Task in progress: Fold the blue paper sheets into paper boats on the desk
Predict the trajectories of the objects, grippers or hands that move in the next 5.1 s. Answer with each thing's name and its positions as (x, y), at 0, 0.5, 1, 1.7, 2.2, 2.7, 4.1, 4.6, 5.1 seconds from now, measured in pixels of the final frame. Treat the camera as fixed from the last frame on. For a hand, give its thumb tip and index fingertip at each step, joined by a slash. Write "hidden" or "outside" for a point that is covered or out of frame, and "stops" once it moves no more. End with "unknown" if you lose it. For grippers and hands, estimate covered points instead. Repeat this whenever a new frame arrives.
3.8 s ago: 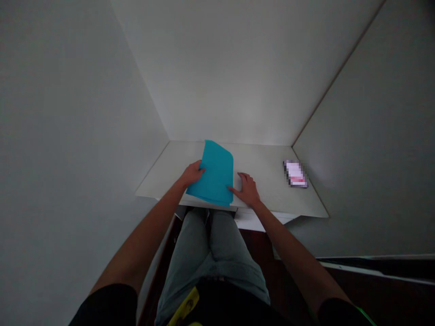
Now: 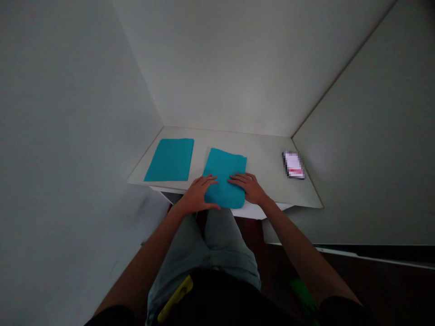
blue folding paper sheet: (225, 177) (228, 177) (226, 171) (225, 171) (231, 174) (237, 178) (229, 184) stops
left hand: (217, 206)/(217, 183) (203, 192)/(212, 181) (210, 177)/(208, 174) (224, 181)/(224, 170) (229, 198)/(229, 178) (218, 168)/(214, 164) (222, 194)/(225, 184) (222, 192)/(224, 185) (221, 189)/(224, 185)
right hand: (237, 192)/(228, 180) (239, 188)/(235, 180) (242, 180)/(242, 174) (232, 196)/(231, 178) (235, 198)/(234, 183) (254, 172)/(251, 174) (237, 197)/(235, 186) (240, 190)/(236, 187) (239, 191)/(237, 188)

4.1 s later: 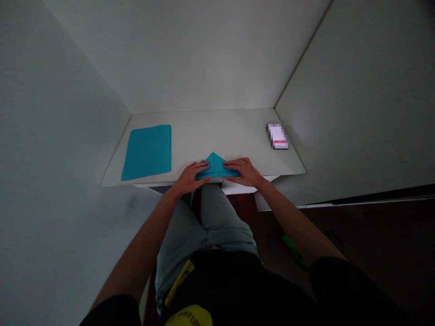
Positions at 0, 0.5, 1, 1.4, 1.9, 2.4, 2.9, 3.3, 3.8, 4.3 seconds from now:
blue folding paper sheet: (215, 167) (215, 165) (214, 164) (215, 167) (216, 165) (217, 170) (220, 156) (218, 169) (220, 174) (221, 170)
left hand: (210, 178)/(211, 167) (209, 176)/(210, 168) (207, 174)/(210, 168) (205, 171)/(209, 167) (204, 167)/(206, 159) (203, 181)/(207, 171) (203, 156)/(198, 148) (203, 167)/(204, 158) (202, 178)/(206, 170) (205, 181)/(206, 165)
right hand: (226, 178)/(222, 168) (227, 171)/(223, 169) (227, 172)/(224, 169) (227, 172)/(224, 167) (231, 167)/(223, 160) (231, 181)/(224, 172) (234, 153)/(235, 149) (234, 166)/(228, 161) (241, 175)/(233, 171) (239, 170)/(234, 163)

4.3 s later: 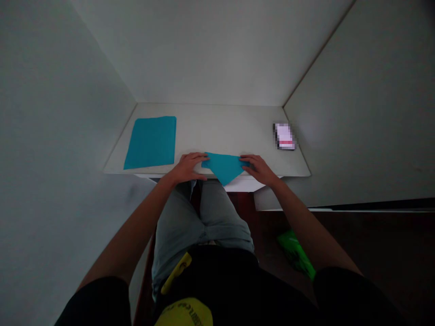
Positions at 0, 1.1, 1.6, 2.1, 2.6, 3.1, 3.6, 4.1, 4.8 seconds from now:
blue folding paper sheet: (224, 167) (225, 171) (225, 170) (224, 168) (225, 169) (225, 171) (224, 176) (225, 149) (224, 150)
left hand: (207, 176)/(209, 160) (208, 172)/(206, 161) (205, 162)/(202, 162) (202, 167)/(206, 158) (208, 169)/(207, 163) (206, 164)/(206, 163) (204, 176)/(207, 172) (208, 156)/(206, 155) (208, 157)/(206, 156)
right hand: (243, 167)/(237, 160) (241, 170)/(240, 155) (240, 169)/(240, 154) (240, 168)/(241, 153) (240, 166)/(243, 161) (244, 166)/(242, 164) (241, 178)/(239, 172) (243, 153)/(244, 152) (239, 158)/(239, 152)

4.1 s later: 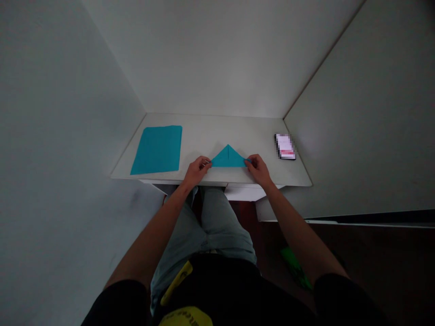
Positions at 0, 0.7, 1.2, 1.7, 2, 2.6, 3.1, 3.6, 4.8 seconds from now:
blue folding paper sheet: (228, 158) (227, 158) (227, 161) (225, 162) (228, 162) (216, 161) (216, 165) (216, 170) (223, 152)
left hand: (212, 163)/(210, 162) (211, 164)/(209, 163) (212, 166)/(209, 168) (215, 168)/(216, 159) (218, 164)/(220, 158) (209, 163)/(209, 154) (207, 165)/(208, 164) (212, 177)/(215, 164) (219, 157)/(217, 153)
right hand: (245, 161)/(247, 160) (242, 167)/(242, 161) (240, 162)/(241, 156) (231, 163)/(229, 154) (228, 164)/(228, 152) (226, 166)/(222, 158) (225, 166)/(222, 160) (221, 175)/(217, 165) (232, 158)/(233, 157)

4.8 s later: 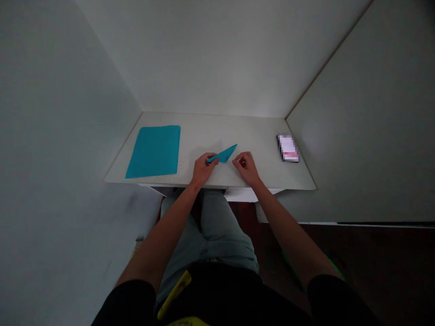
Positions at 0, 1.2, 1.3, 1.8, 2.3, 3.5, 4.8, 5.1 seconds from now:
blue folding paper sheet: (224, 155) (226, 162) (224, 162) (228, 165) (229, 161) (226, 159) (221, 163) (235, 149)
left hand: (219, 160)/(217, 156) (223, 164)/(224, 154) (220, 162)/(223, 154) (225, 166)/(223, 155) (221, 158)/(222, 159) (210, 150)/(212, 160) (203, 149)/(209, 160) (199, 147)/(209, 152)
right hand: (232, 161)/(234, 160) (230, 162)/(229, 150) (232, 161)/(229, 152) (230, 164)/(231, 156) (235, 159)/(239, 161) (244, 153)/(239, 165) (232, 172)/(232, 172) (247, 160)/(248, 159)

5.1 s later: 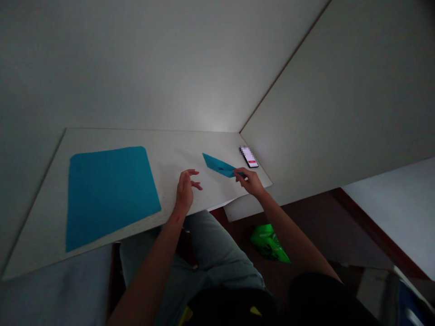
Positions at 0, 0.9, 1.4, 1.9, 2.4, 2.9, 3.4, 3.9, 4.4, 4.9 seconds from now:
stack of blue paper sheets: (111, 193) (111, 193) (111, 193) (165, 176) (127, 186) (129, 197) stops
blue folding paper sheet: (219, 166) (232, 146) stops
left hand: (187, 172)/(194, 173) (199, 175)/(197, 179) (157, 222)/(138, 203) (171, 203)/(171, 199) (110, 215)/(102, 218) (209, 194)/(210, 188) (217, 185)/(213, 184) (185, 189)/(173, 179) (179, 186)/(170, 175) (214, 196)/(204, 179)
right hand: (234, 175)/(232, 173) (227, 161)/(227, 157) (220, 166)/(219, 166) (220, 166)/(219, 169) (219, 166)/(218, 169) (214, 182)/(212, 164) (212, 187)/(207, 177) (216, 172)/(217, 179) (213, 175)/(210, 164) (214, 170)/(208, 164)

